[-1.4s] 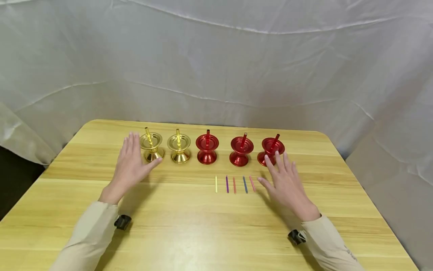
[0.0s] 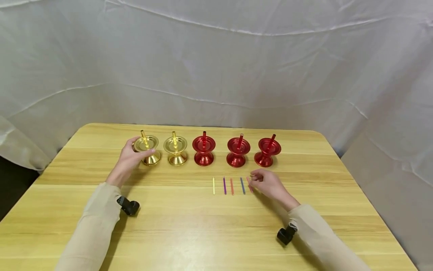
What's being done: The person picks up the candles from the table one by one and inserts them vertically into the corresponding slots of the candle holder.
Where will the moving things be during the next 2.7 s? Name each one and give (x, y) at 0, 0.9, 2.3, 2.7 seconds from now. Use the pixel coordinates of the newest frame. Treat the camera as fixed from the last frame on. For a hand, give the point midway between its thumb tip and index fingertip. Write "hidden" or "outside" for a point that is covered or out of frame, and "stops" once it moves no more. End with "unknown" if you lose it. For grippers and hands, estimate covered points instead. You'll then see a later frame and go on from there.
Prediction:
pink candle: (250, 184) (249, 180) (233, 168) (225, 162)
right hand: (251, 178) (250, 181) (234, 169) (224, 159)

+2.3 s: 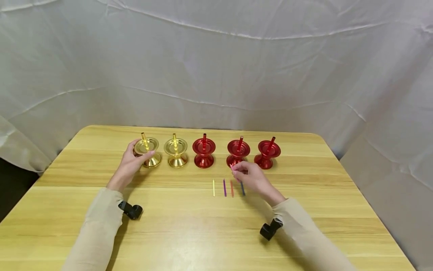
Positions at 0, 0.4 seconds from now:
pink candle: (233, 170) (226, 164)
right hand: (234, 171) (224, 161)

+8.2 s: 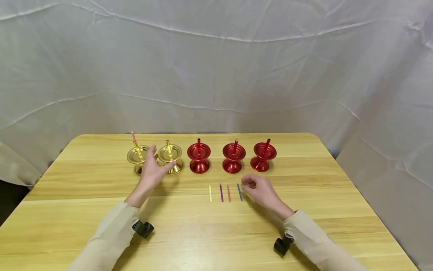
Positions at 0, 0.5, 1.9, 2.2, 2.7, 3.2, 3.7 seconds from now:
blue candle: (239, 192) (239, 192) (238, 187) (235, 185) (220, 170) (207, 154) (202, 145)
right hand: (243, 184) (241, 189) (238, 187) (233, 183) (220, 168) (206, 153) (201, 143)

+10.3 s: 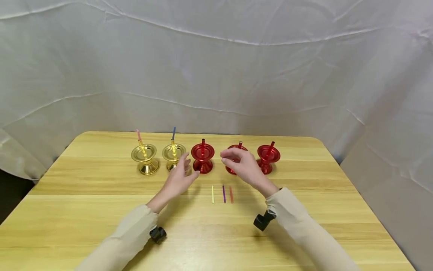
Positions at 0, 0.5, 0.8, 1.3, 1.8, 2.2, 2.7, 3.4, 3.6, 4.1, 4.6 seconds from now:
orange-red candle: (231, 195) (231, 195) (231, 195) (231, 195) (232, 193) (231, 190) (228, 183) (220, 157) (218, 146) (213, 138) (208, 132)
left hand: (195, 161) (198, 156) (200, 153) stops
right hand: (223, 158) (228, 175) (231, 184) (233, 192) (231, 195) (232, 193) (228, 183) (220, 152) (217, 143) (213, 135) (208, 127)

